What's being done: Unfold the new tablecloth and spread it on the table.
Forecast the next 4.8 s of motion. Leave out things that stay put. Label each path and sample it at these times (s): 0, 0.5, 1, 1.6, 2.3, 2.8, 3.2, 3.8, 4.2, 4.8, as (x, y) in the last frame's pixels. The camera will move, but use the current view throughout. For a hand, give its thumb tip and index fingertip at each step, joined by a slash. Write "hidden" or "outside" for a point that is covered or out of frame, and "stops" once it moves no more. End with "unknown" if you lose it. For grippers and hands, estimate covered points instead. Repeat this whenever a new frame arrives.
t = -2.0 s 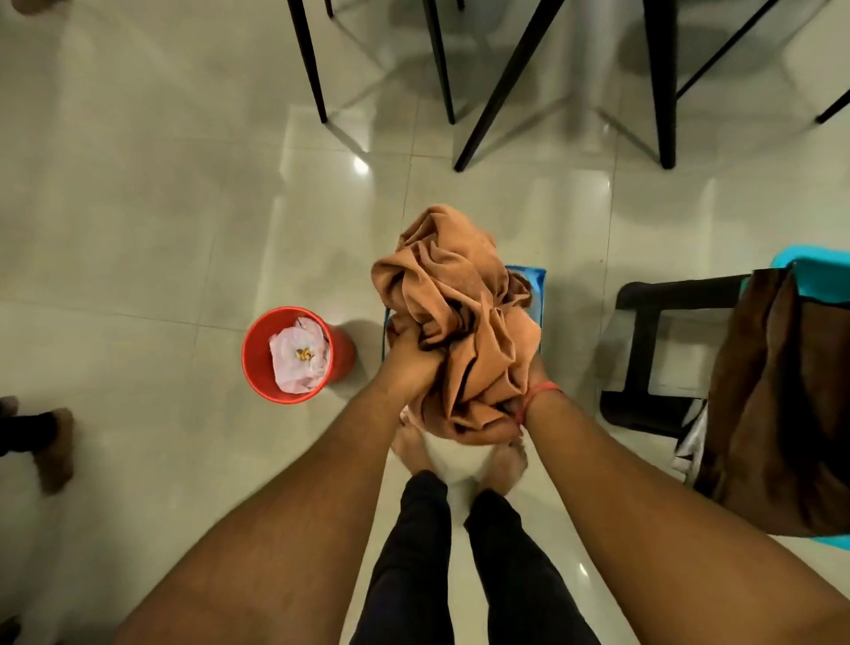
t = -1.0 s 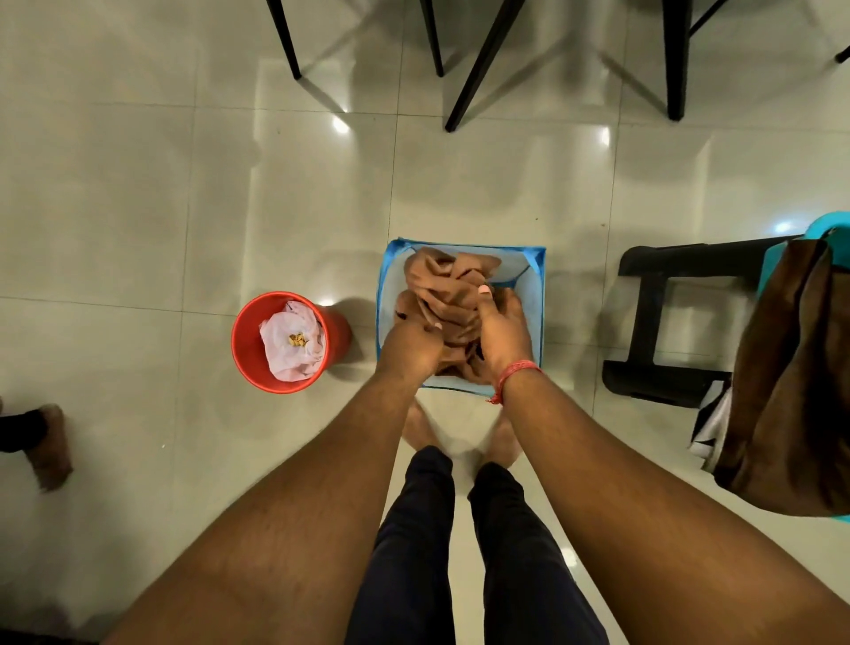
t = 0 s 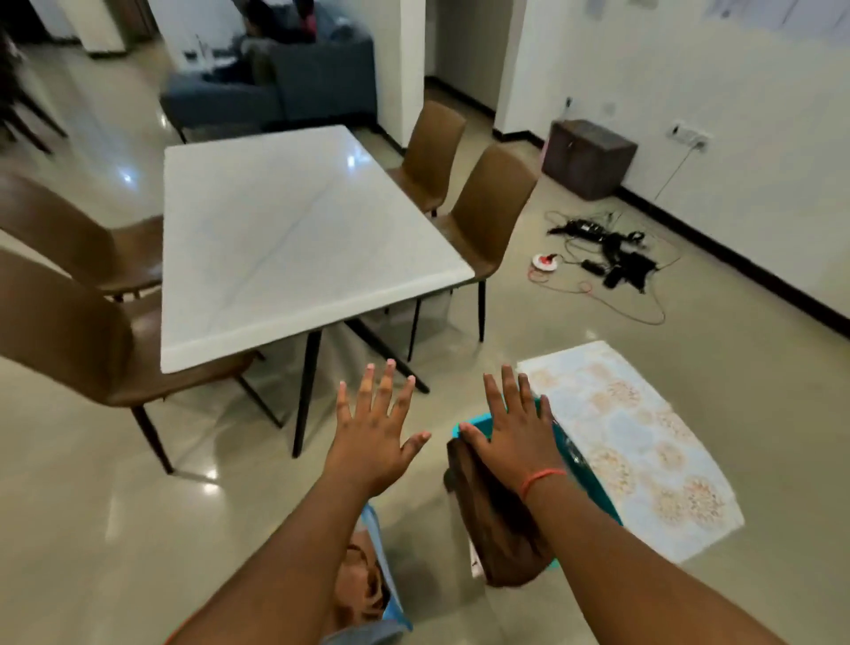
brown and white leaf-patterned tablecloth: (498, 521) (498, 521) (510, 493) (506, 495) (451, 466) (104, 636) outside outside outside (131, 196)
left hand: (426, 428)/(408, 375) (532, 469)/(505, 422) (504, 508)/(464, 499) (496, 490)/(488, 490) (438, 461)/(435, 458) outside outside outside outside (92, 180)/(103, 166)
right hand: (464, 421)/(490, 371) (551, 476)/(556, 430) (547, 500)/(566, 481) (555, 480)/(555, 475) (487, 457)/(483, 447) (136, 607)/(133, 577) outside outside outside (151, 172)/(178, 154)

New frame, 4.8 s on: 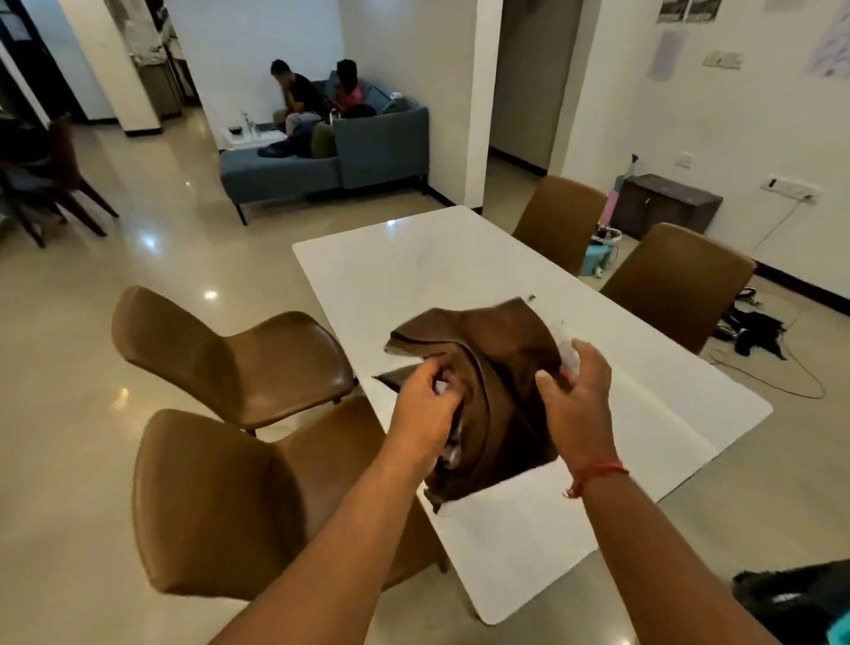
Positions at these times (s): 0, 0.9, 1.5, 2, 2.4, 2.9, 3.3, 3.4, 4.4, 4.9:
brown and white leaf-patterned tablecloth: (485, 396) (531, 342) (575, 332) (575, 318) (563, 294) (588, 323) (576, 308) (574, 298) (604, 338) (607, 330)
left hand: (456, 387)/(464, 362) (465, 314)/(467, 325) (531, 237)/(532, 268) (547, 252)/(547, 261) (539, 140)/(558, 129) (597, 260)/(587, 246) (548, 202)/(565, 189) (525, 193)/(537, 184) (535, 276)/(542, 275) (591, 267)/(585, 274)
right hand: (541, 370)/(567, 340) (634, 279)/(626, 278) (548, 305)/(540, 306) (562, 274)/(559, 266) (587, 282)/(581, 286) (581, 246)/(564, 243) (617, 269)/(607, 270) (646, 239)/(631, 238) (607, 256)/(606, 272) (587, 262)/(581, 258)

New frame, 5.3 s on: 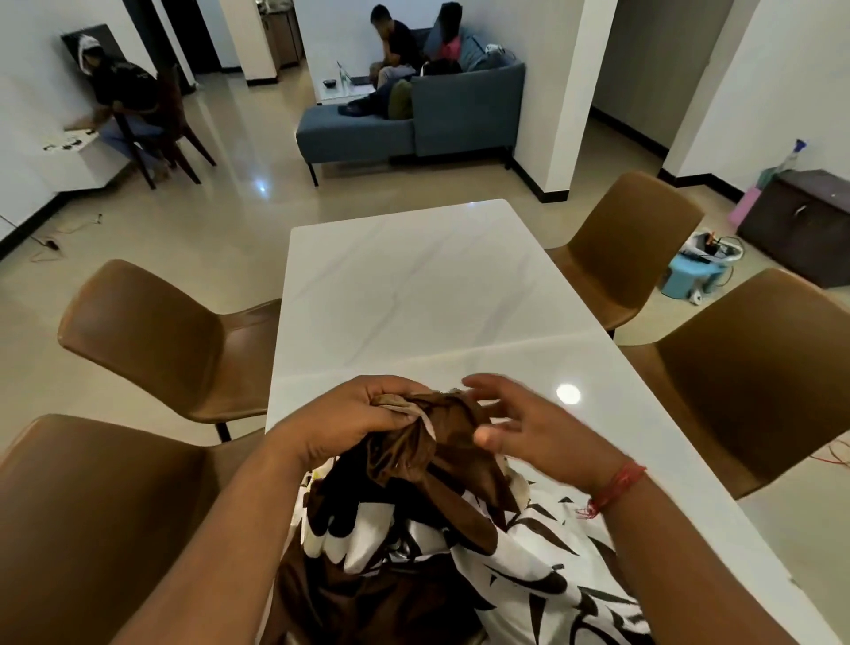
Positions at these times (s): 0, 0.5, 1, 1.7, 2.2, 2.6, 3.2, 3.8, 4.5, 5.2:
brown and white leaf-patterned tablecloth: (445, 532) (450, 535) (482, 520) (448, 542) (490, 480) (475, 527) (513, 478) (489, 501) (471, 533) (456, 530)
left hand: (414, 416)/(436, 398) (394, 405)/(410, 408) (346, 385)/(356, 399) (463, 393)/(457, 391) (424, 427)/(421, 422) (420, 424)/(432, 414) (329, 453)/(348, 441) (370, 465)/(377, 462) (392, 416)/(402, 416) (386, 568)/(380, 506)
right hand: (472, 427)/(461, 392) (498, 410)/(496, 424) (726, 343)/(698, 315) (442, 399)/(430, 359) unknown

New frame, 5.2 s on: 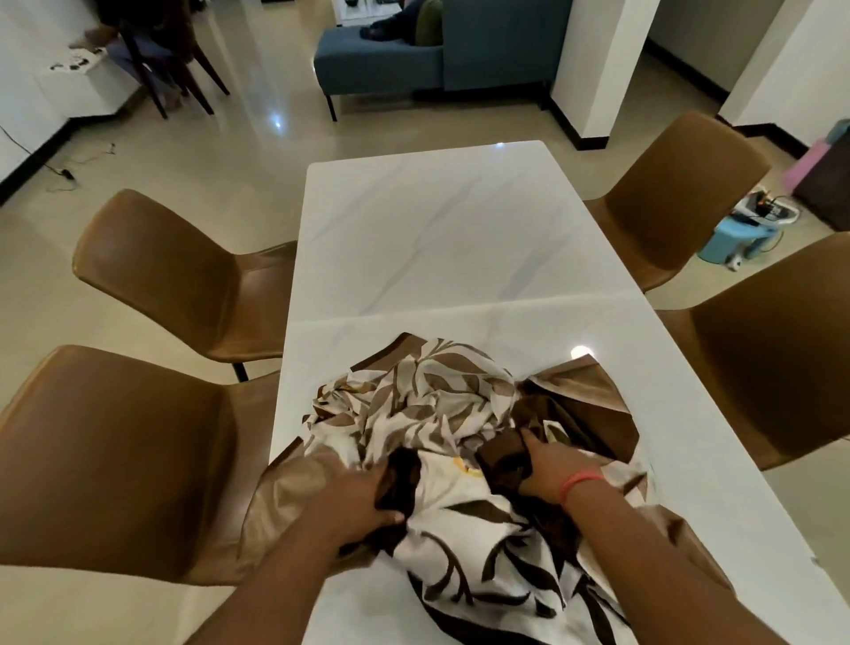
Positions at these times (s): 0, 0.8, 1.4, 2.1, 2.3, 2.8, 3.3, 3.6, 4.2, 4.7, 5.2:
brown and white leaf-patterned tablecloth: (471, 485) (440, 345) (455, 338) (447, 361) (442, 378) (448, 383) (453, 402) (474, 401) (474, 402) (467, 409) (460, 410)
left hand: (401, 516)/(396, 456) (547, 417)/(540, 405) (457, 375)/(451, 383) (388, 384)/(413, 404) (316, 427)/(292, 446) (243, 501)/(242, 479) (274, 405)/(273, 399) (250, 408)/(237, 404) (307, 500)/(302, 484) (384, 524)/(376, 459) (417, 482)/(422, 454)
right hand: (521, 483)/(524, 422) (478, 325)/(427, 284) (457, 394)/(466, 349) (498, 408)/(477, 393) (670, 381)/(665, 351) (652, 449)/(659, 445) (647, 369)/(652, 360) (747, 343)/(752, 332) (649, 425)/(639, 406) (567, 434)/(595, 381) (545, 439)/(537, 425)

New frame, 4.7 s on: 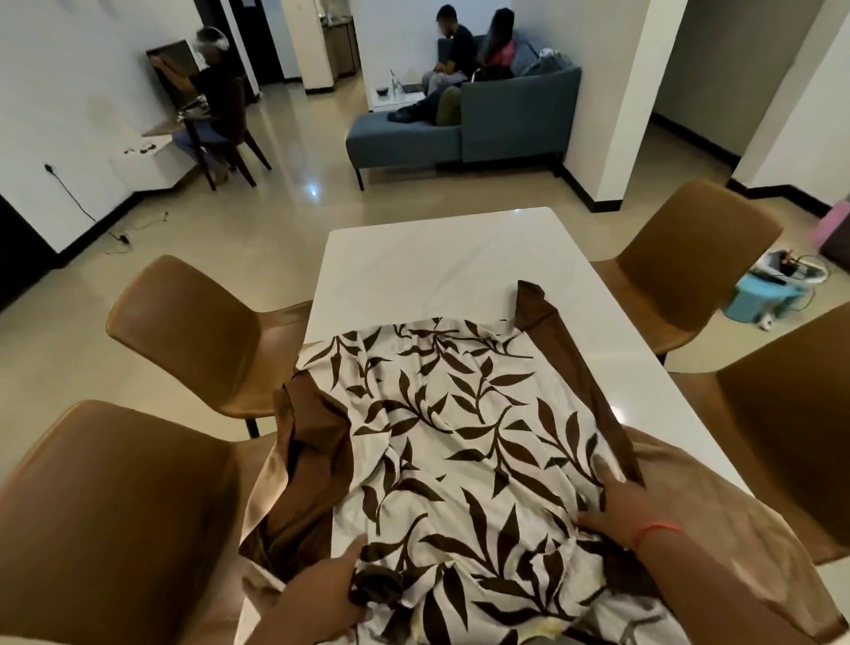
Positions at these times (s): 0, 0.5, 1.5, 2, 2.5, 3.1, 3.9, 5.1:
brown and white leaf-patterned tablecloth: (465, 479) (458, 480) (433, 112) (465, 352) (484, 452) (469, 469) (466, 446) (458, 465)
left hand: (369, 609)/(368, 530) (409, 560)/(416, 527) (343, 138)/(337, 89) (305, 404)/(319, 391) (329, 626)/(331, 615) (327, 561)/(329, 559) (367, 588)/(364, 510) (345, 571)/(353, 557)
right hand: (573, 512)/(602, 453) (547, 516)/(540, 500) (564, 57)/(542, 13) (615, 336)/(599, 325) (638, 573)/(632, 524) (611, 509)/(602, 498) (572, 499)/(593, 453) (577, 602)/(607, 556)

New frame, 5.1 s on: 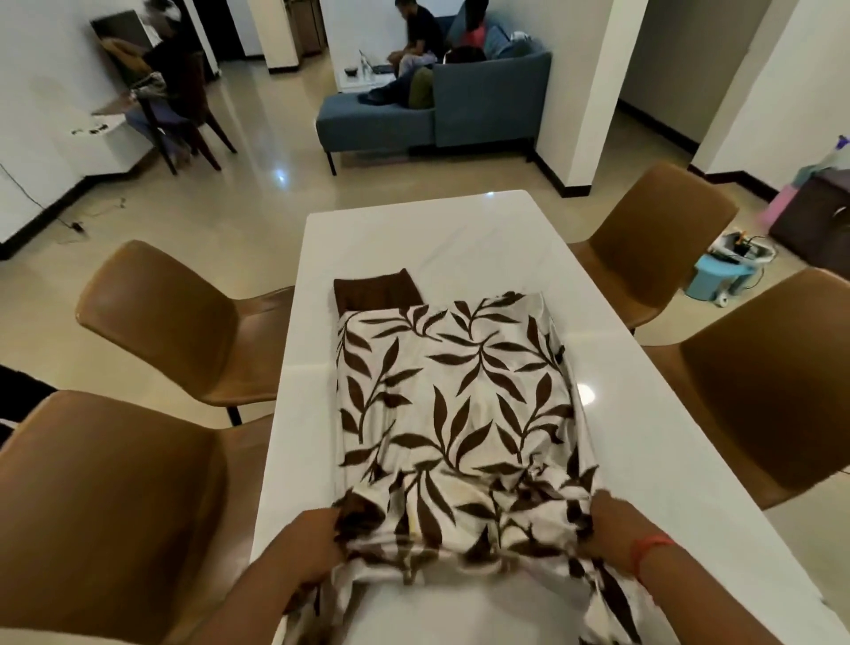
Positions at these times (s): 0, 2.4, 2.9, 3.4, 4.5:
brown and white leaf-patterned tablecloth: (452, 432) (397, 351) (433, 436) (443, 490) (420, 508)
left hand: (348, 537)/(354, 525) (338, 460)/(368, 450) (302, 603)/(333, 591) outside outside

